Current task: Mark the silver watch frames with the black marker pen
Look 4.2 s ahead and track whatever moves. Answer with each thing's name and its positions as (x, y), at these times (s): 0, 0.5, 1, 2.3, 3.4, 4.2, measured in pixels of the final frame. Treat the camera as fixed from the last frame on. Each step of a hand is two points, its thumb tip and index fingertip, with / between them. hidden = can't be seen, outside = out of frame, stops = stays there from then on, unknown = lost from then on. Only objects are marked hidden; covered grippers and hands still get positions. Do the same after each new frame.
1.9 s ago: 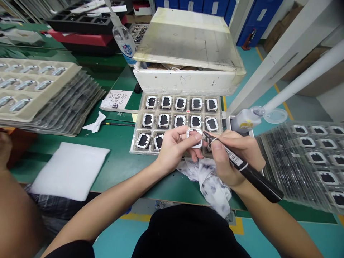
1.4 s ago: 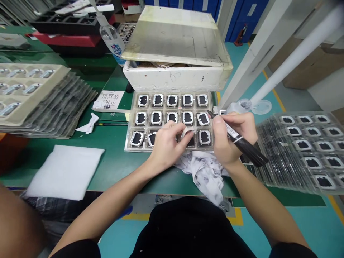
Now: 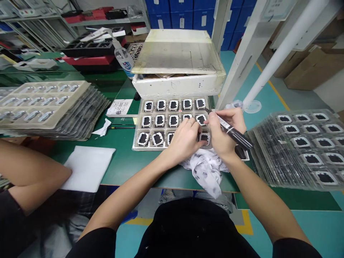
black marker pen: (228, 130) (228, 134) (212, 146) (207, 146) (211, 144) (214, 141)
silver watch frame: (204, 138) (186, 123) (185, 127) stops
left hand: (204, 139)/(200, 133) (195, 124)/(188, 123) (192, 128)/(187, 133) (189, 129)/(181, 139) (190, 130)/(184, 139) (194, 126)/(187, 135)
right hand: (211, 113)/(216, 115) (208, 117)/(213, 118) (191, 134)/(192, 132) (188, 132)/(187, 131) (191, 131)/(190, 131) (192, 131)/(194, 130)

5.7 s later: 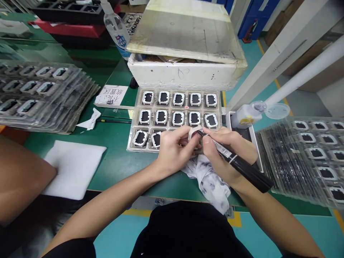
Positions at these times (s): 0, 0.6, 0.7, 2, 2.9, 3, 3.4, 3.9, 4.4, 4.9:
black marker pen: (235, 161) (240, 162) (240, 162) (245, 159) (242, 162) (239, 161) (236, 160) (234, 161) (244, 153) (274, 145)
silver watch frame: (196, 135) (196, 135) (196, 135) (199, 133) (197, 133) (197, 133) (198, 134) (197, 134) (197, 134) (213, 139)
left hand: (201, 136)/(195, 146) (201, 134)/(195, 144) (202, 134)/(195, 145) (215, 135)/(202, 139) (210, 135)/(197, 142) (208, 136)/(196, 144) (204, 138)/(196, 144) (200, 137)/(195, 144) (210, 134)/(200, 139) (218, 143)/(215, 140)
right hand: (205, 140)/(207, 142) (206, 141)/(209, 145) (206, 141)/(209, 145) (214, 137)/(216, 139) (209, 141)/(212, 142) (207, 141)/(210, 142) (206, 141)/(210, 144) (204, 141)/(208, 144) (214, 134)/(216, 139) (245, 119)/(248, 128)

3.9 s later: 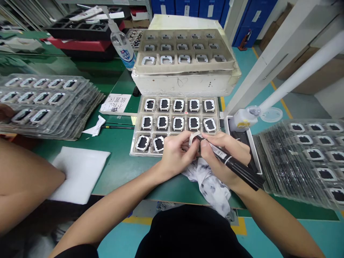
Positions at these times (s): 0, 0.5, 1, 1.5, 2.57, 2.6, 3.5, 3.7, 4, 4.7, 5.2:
black marker pen: (230, 162) (239, 154) (266, 147) (260, 141) (255, 147) (255, 147) (228, 161) (228, 160) (227, 160) (223, 162) (224, 159)
silver watch frame: (196, 138) (195, 138) (211, 142) hidden (214, 149) (214, 149) hidden hidden hidden hidden hidden
silver watch frame: (146, 123) (146, 123) (146, 123) (146, 123) (164, 114) (170, 116) (194, 135) stops
left hand: (199, 141)/(194, 148) (208, 138)/(199, 142) (215, 146)/(213, 144) (220, 145)/(214, 145) (177, 117)/(165, 115) (184, 119)/(172, 115) (201, 137)/(200, 138) (200, 137)/(200, 138) (200, 137)/(201, 137) (198, 139)/(197, 141) (198, 138)/(195, 143)
right hand: (202, 144)/(205, 147) (211, 137)/(213, 142) (239, 123)/(242, 132) (234, 119)/(237, 127) (230, 125)/(234, 131) (231, 125)/(235, 131) (201, 143)/(204, 144) (202, 143)/(204, 144) (201, 142)/(204, 145) stops

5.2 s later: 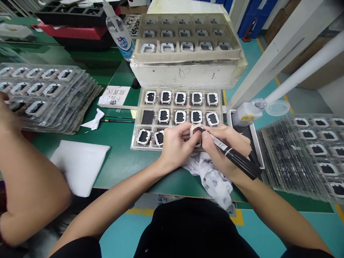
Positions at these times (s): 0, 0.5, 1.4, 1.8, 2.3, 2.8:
black marker pen: (230, 153) (230, 152) (234, 155) (237, 162) (235, 168) (237, 161)
left hand: (201, 132)/(198, 138) (204, 132)/(198, 135) (206, 132)/(201, 132) (210, 133)/(203, 129) (207, 133)/(202, 131) (212, 134)/(204, 134)
right hand: (204, 136)/(206, 139) (204, 136)/(205, 139) (206, 137)/(209, 140) (207, 142)/(210, 143) (206, 145)/(207, 146) (207, 140)/(213, 138)

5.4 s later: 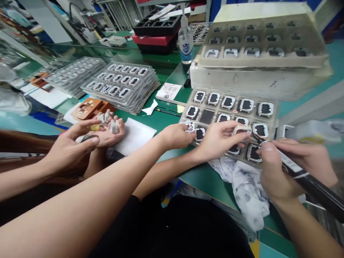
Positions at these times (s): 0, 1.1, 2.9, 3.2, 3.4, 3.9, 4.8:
black marker pen: (301, 176) (312, 179) hidden (300, 176) (295, 178) (293, 176) (300, 187)
silver watch frame: (242, 132) (209, 109) (193, 113) stops
silver watch frame: hidden (203, 131) (229, 125) (234, 130) (234, 134) (237, 138) (242, 139)
left hand: (255, 136)/(249, 134) (209, 112)/(207, 112) (239, 130)/(243, 122) (251, 131)/(241, 132) (252, 136)/(242, 134) (256, 139)/(244, 141) (259, 148)/(254, 138)
right hand: (261, 139)/(265, 140) (271, 143)/(280, 146) unknown

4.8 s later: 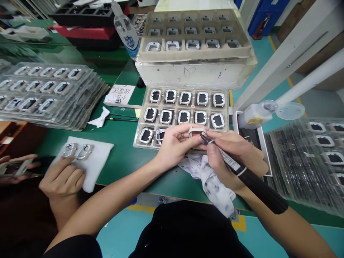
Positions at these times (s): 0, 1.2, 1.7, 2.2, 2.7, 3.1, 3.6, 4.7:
black marker pen: (243, 173) (238, 168) (236, 170) (233, 169) (235, 166) (247, 177) (244, 177) (247, 187)
left hand: (211, 141)/(208, 131) (204, 138)/(206, 131) (202, 139)/(206, 133) (202, 138)/(208, 134) (205, 138)/(207, 138) (211, 139)/(204, 140) (212, 137)/(202, 143) (209, 138)/(207, 134)
right hand: (208, 144)/(211, 145) (206, 142)/(208, 143) (205, 143)/(206, 142) (204, 143)/(205, 144) (205, 142)/(206, 145) (206, 148)/(202, 146) (204, 151)/(200, 149) (209, 155)/(212, 155)

